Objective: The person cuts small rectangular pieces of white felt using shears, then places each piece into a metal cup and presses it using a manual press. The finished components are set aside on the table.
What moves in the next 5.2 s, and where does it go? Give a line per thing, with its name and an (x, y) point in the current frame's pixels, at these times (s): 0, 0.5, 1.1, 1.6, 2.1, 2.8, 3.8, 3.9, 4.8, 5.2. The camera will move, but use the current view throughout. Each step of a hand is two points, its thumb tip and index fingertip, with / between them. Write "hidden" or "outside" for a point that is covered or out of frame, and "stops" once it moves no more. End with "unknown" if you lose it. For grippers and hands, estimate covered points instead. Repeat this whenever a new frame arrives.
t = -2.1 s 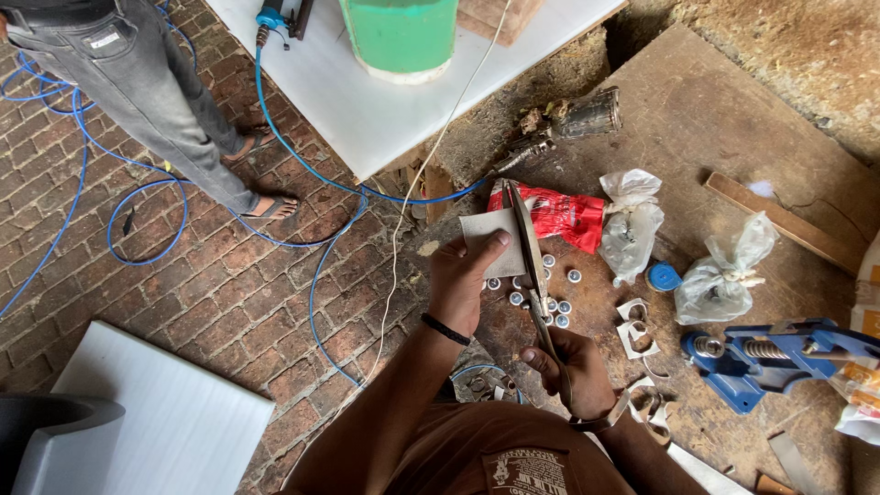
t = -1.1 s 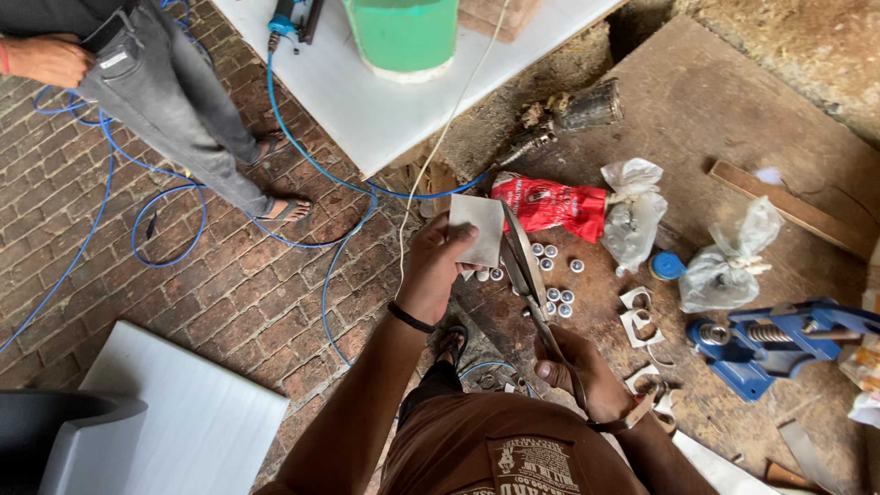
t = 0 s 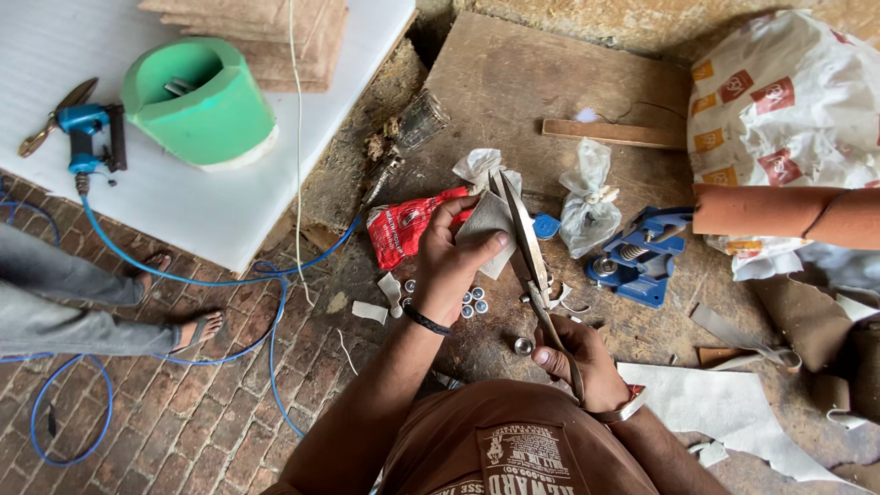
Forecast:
large metal shears: (539, 300) (545, 297) (539, 294) (544, 298) (546, 296) (553, 304) (565, 317) (564, 317) (570, 315) (572, 321)
small piece of white and brown felt: (488, 232) (488, 201) (481, 200) (487, 210) (494, 215) (508, 221) (523, 225) (523, 224) (529, 240) (528, 234)
left hand: (500, 235)/(476, 199) (492, 206)/(471, 186) (485, 209)/(458, 189) (488, 217)/(462, 194) (497, 221)/(473, 193) (513, 223)/(487, 193) (526, 224)/(499, 190) (525, 222)/(497, 192) (537, 239)/(511, 202) (533, 236)/(509, 199)
right hand: (535, 356)/(541, 354) (537, 347)/(550, 356) (533, 349)/(546, 358) (536, 351)/(547, 359) (540, 353)/(549, 359) (548, 364)/(555, 366) (557, 371)/(568, 379) (556, 371)/(570, 383) (565, 380)/(573, 382) (566, 382)/(575, 389)

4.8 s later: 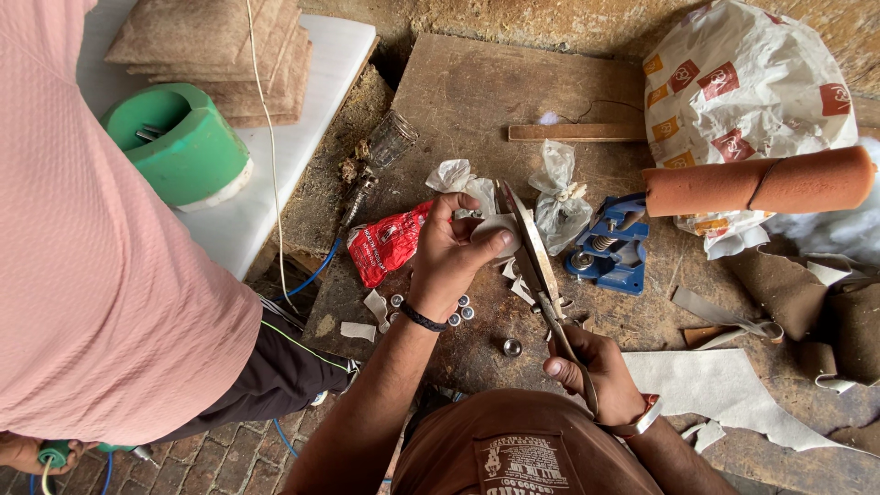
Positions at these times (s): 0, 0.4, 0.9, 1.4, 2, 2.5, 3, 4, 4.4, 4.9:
large metal shears: (547, 304) (551, 310) (551, 308) (558, 318) (563, 323) (557, 328) (569, 315) (635, 347) stops
small piece of white and brown felt: (496, 235) (495, 229) (499, 231) (500, 235) (510, 249) (505, 263) (378, 206) (499, 339) (511, 349) (511, 349)
left hand: (503, 233)/(476, 201) (499, 230)/(474, 198) (505, 233)/(483, 198) (506, 237)/(486, 199) (516, 253)/(499, 215) (507, 262)/(497, 225) (382, 196)/(369, 182) (497, 342)/(495, 321) (507, 348)/(502, 346) (503, 346)/(495, 343)
right hand: (548, 367)/(558, 369) (550, 370)/(562, 376) (551, 367)/(564, 374) (555, 374)/(571, 383) (564, 382)/(580, 390) (569, 388)/(581, 391) (575, 352)/(578, 364) (639, 380)/(651, 362) (564, 364)/(566, 358) (516, 344)/(522, 345)

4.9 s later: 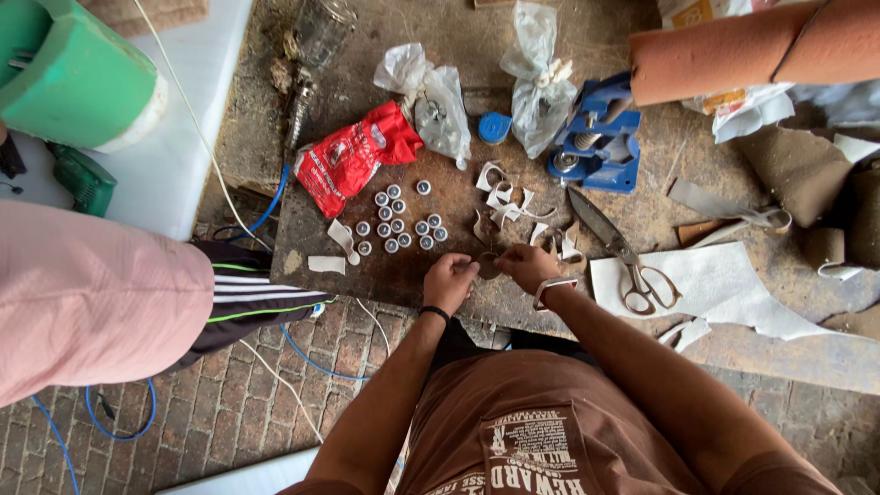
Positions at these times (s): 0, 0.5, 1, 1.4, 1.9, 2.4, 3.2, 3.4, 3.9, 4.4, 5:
small metal button shell: hidden hidden hidden hidden hidden hidden (502, 231) (497, 239) (512, 254) (478, 222) (451, 193)
small metal button shell: hidden hidden hidden hidden hidden hidden (507, 230) (501, 242) (517, 266) (511, 261) (506, 285)
left hand: (479, 262)/(471, 260) (456, 208)/(457, 206) (538, 125)/(549, 119) (540, 103)/(543, 105) (539, 116)/(543, 115) (547, 106)/(546, 100) (507, 235)/(499, 227) (507, 254)/(497, 245) (505, 263)/(510, 247) (478, 229)/(477, 228) (442, 192)/(447, 190)
right hand: (490, 261)/(499, 259) (512, 263)/(512, 270) (518, 261)/(520, 269) (524, 265)/(521, 272) (528, 259)/(524, 268) (529, 257)/(525, 266) (515, 225)/(505, 218) (513, 245)/(505, 236) (522, 280)/(518, 257) (527, 270)/(520, 255) (506, 289)/(504, 282)

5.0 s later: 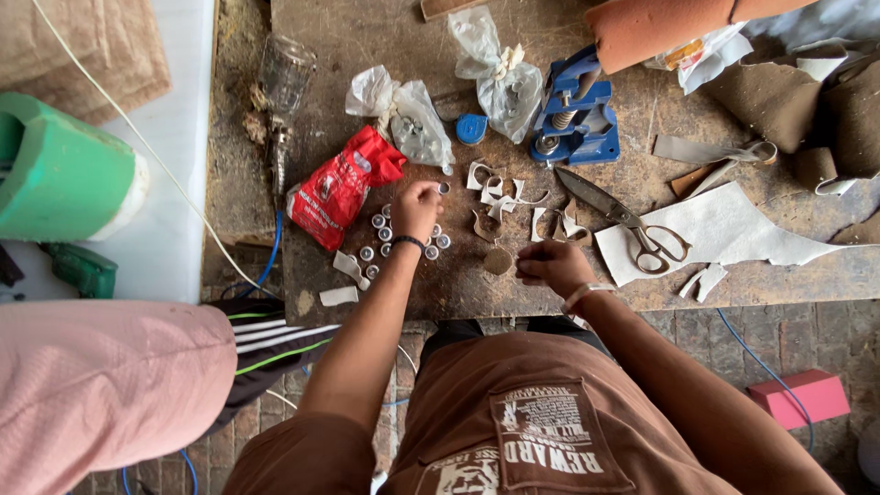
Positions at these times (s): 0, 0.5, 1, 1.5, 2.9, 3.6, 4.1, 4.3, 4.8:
small piece of white and brown felt: (498, 260) (494, 254) (498, 253) (501, 251) (499, 240) (499, 245) (502, 249) (502, 251) (499, 266)
small metal button shell: (521, 258) (492, 250) (497, 249) (501, 248) hidden hidden hidden hidden hidden
left hand: (438, 184)/(442, 182) (489, 252)/(479, 240) (504, 250)/(494, 242) (505, 246)/(497, 237) (501, 240)/(499, 234) (503, 243)/(499, 233) (504, 247)/(499, 239) (505, 248)/(501, 239) (491, 264)/(498, 251)
right hand: (522, 262)/(518, 256) (494, 249)/(495, 241) (499, 248)/(500, 242) (506, 243)/(504, 241) (500, 240)/(504, 240) (500, 241)/(502, 238) (504, 241)/(503, 237) (508, 244)/(504, 240) (505, 256)/(505, 255)

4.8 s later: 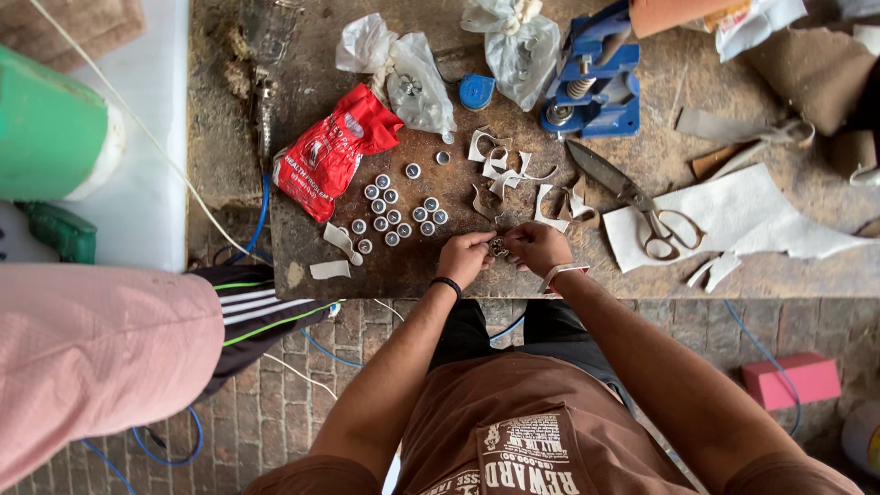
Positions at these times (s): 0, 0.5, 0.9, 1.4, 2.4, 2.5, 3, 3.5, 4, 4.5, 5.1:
small piece of white and brown felt: (498, 246) (492, 265) (497, 273) hidden hidden hidden hidden hidden hidden hidden hidden
small metal die cup: (498, 247) (492, 266) (496, 275) (499, 269) (495, 272) (498, 275) (506, 273) (503, 268) (503, 272) (500, 273) (553, 268)
left hand: (489, 245)/(497, 231) (490, 263)/(483, 258) (490, 274)/(487, 277) (497, 268)/(493, 262) (497, 271)/(493, 269) (495, 269)/(494, 267) (501, 275)/(501, 260) (501, 265)/(501, 258) (504, 270)/(496, 265) (443, 165)/(444, 167) (454, 160)/(447, 146)
right hand: (504, 239)/(504, 237) (494, 264)/(495, 250) (501, 276)/(505, 267) (502, 273)/(504, 264) (501, 273)/(506, 265) (500, 273)/(506, 264) (508, 277)/(506, 263) (506, 271)/(504, 258) (510, 267)/(501, 259) (502, 272)/(492, 261) (557, 266)/(545, 253)

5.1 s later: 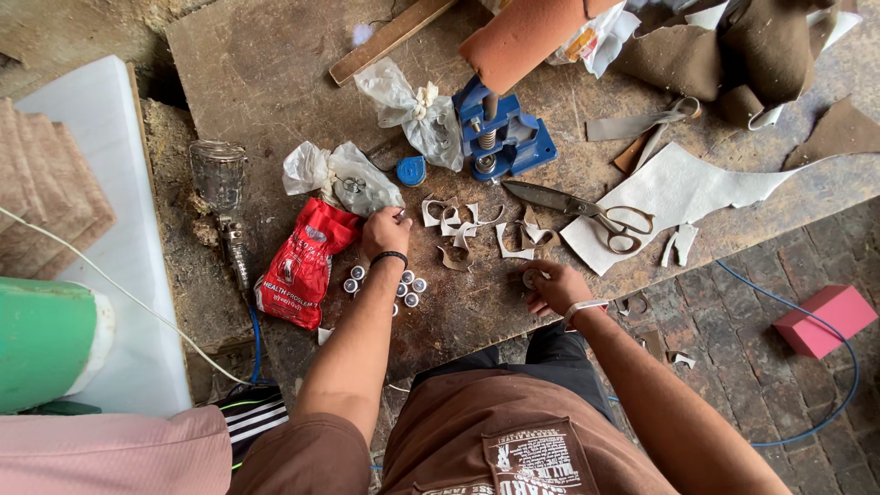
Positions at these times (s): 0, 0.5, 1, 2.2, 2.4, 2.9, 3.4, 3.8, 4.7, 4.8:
small metal die cup: (533, 279) (533, 278) (534, 278) (496, 185) (509, 196) (509, 194) (503, 193) (495, 196) stops
left hand: (411, 217)/(401, 208) (477, 163)/(472, 159) (494, 161)/(493, 152) (497, 192)/(503, 183) (504, 197)/(512, 189) (491, 190)/(501, 180) (504, 195)/(502, 184) (494, 195)/(492, 187) stops
right hand: (535, 276)/(522, 269) (535, 276)/(522, 268) (537, 273)/(524, 266) (500, 183)/(485, 180) (518, 197)/(500, 190) (520, 189)/(497, 173) (513, 190)/(498, 167) (512, 201)/(497, 178) (508, 192)/(491, 180) (505, 190)/(493, 180)

